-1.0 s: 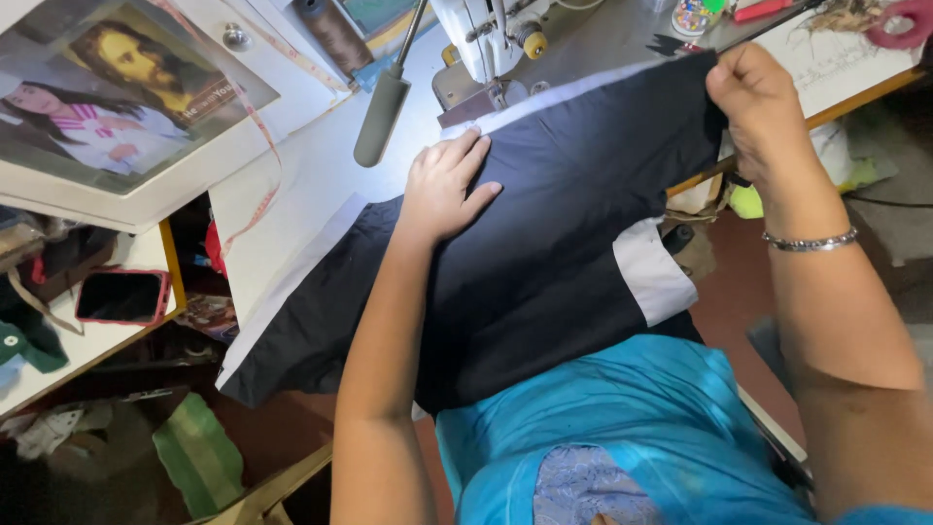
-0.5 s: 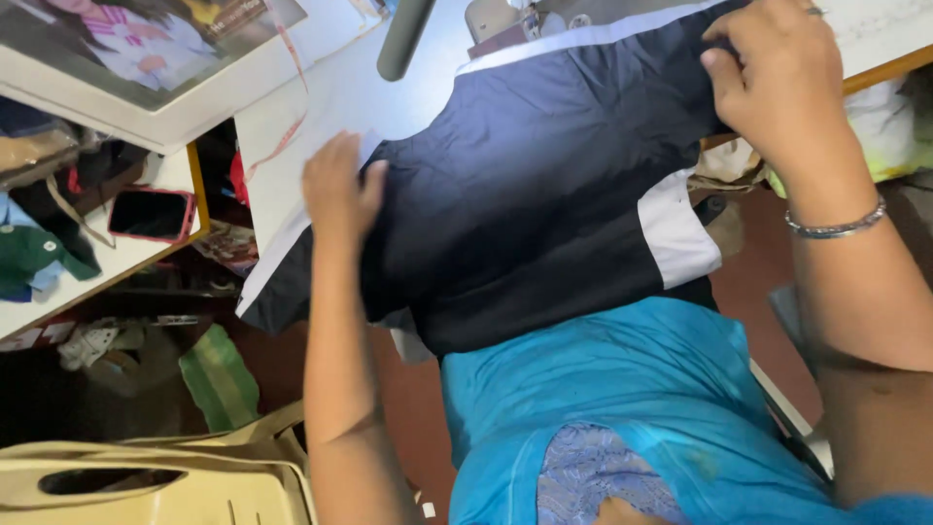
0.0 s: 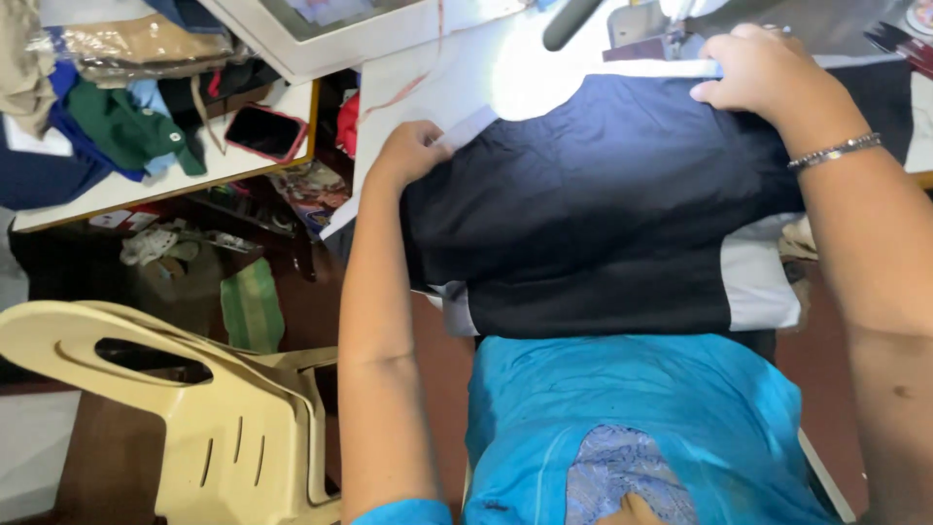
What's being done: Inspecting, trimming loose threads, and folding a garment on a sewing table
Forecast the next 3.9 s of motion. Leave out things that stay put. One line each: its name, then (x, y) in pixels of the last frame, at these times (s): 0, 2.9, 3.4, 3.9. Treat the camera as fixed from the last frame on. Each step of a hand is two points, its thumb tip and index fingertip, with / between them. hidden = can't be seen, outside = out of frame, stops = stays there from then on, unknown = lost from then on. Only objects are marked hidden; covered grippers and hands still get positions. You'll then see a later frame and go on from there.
black shirt with white panels: (583, 204) (361, 207) (404, 209) (571, 242)
left hand: (448, 151)/(443, 146) outside outside (239, 198)/(239, 184)

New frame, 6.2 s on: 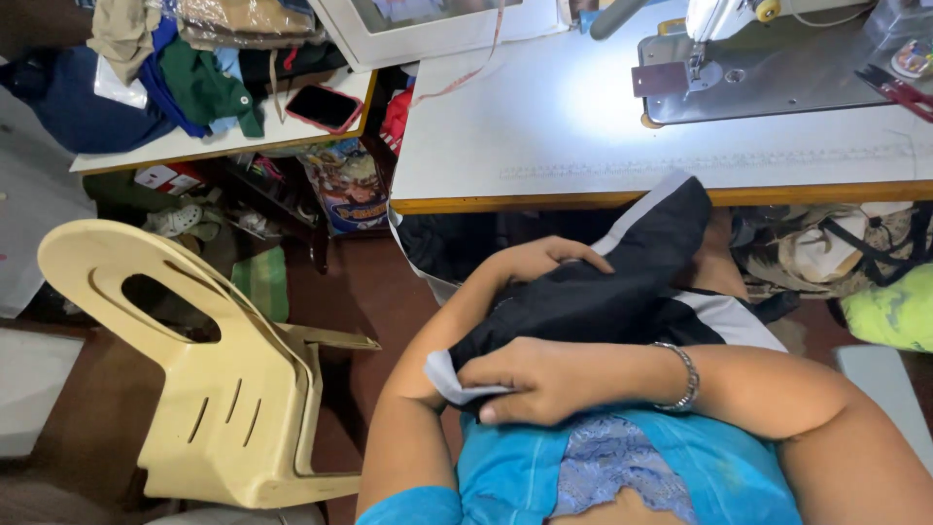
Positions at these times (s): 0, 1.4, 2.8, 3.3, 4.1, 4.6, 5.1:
black shirt with white panels: (612, 292) (610, 202) (603, 235) (608, 240) (604, 235) stops
left hand: (579, 274)/(610, 259) (359, 72)/(337, 106) (550, 152)/(536, 130) (592, 152)/(576, 129) (553, 150)/(550, 118) (566, 154)/(546, 128) (562, 149)/(540, 127)
right hand: (485, 411)/(457, 396) outside (619, 156)/(635, 122) (615, 165)/(630, 129) (615, 156)/(635, 123) stops

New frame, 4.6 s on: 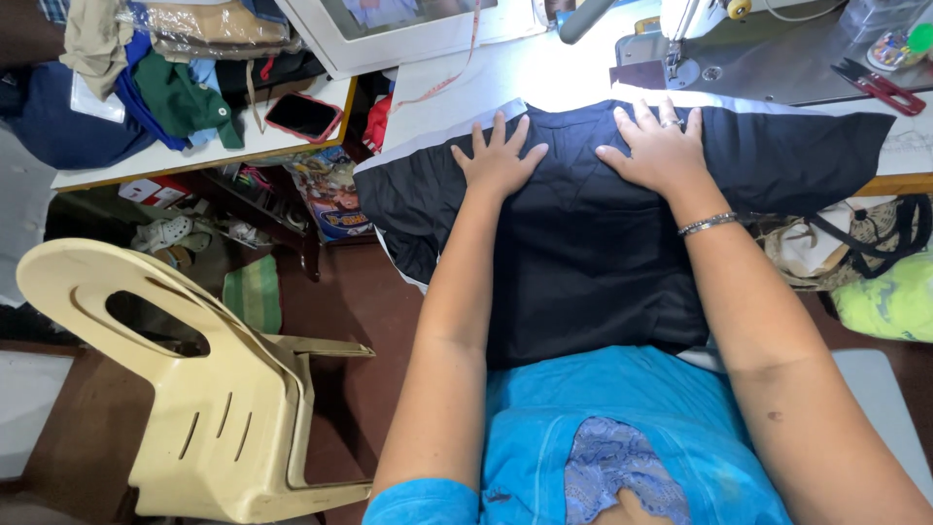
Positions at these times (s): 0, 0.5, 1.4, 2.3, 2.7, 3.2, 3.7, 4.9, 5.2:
left hand: (545, 145)/(524, 119) (540, 140)/(518, 119) (526, 139)/(517, 119) stops

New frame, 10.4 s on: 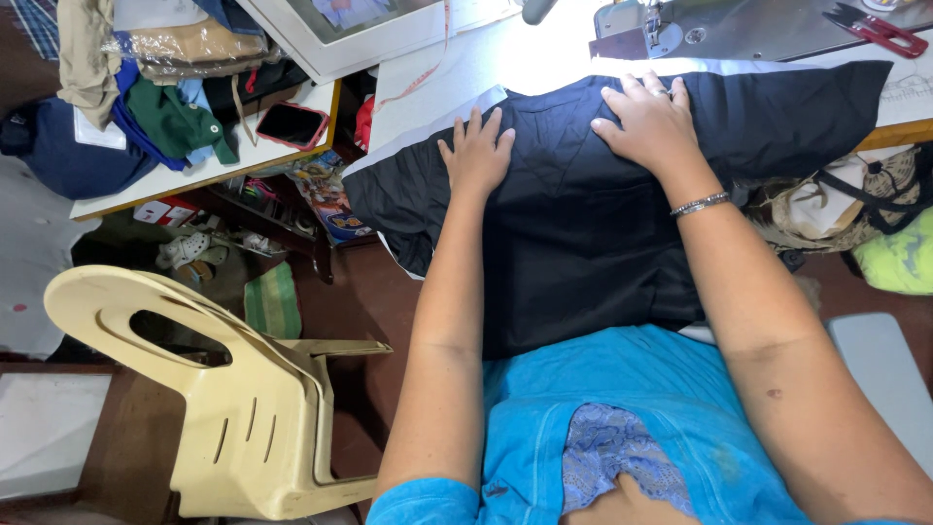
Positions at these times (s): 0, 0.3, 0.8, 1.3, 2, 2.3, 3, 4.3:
left hand: (510, 130)/(499, 110) (510, 130)/(499, 110) (509, 130)/(498, 109) (510, 130)/(498, 109) (535, 141)/(499, 109) stops

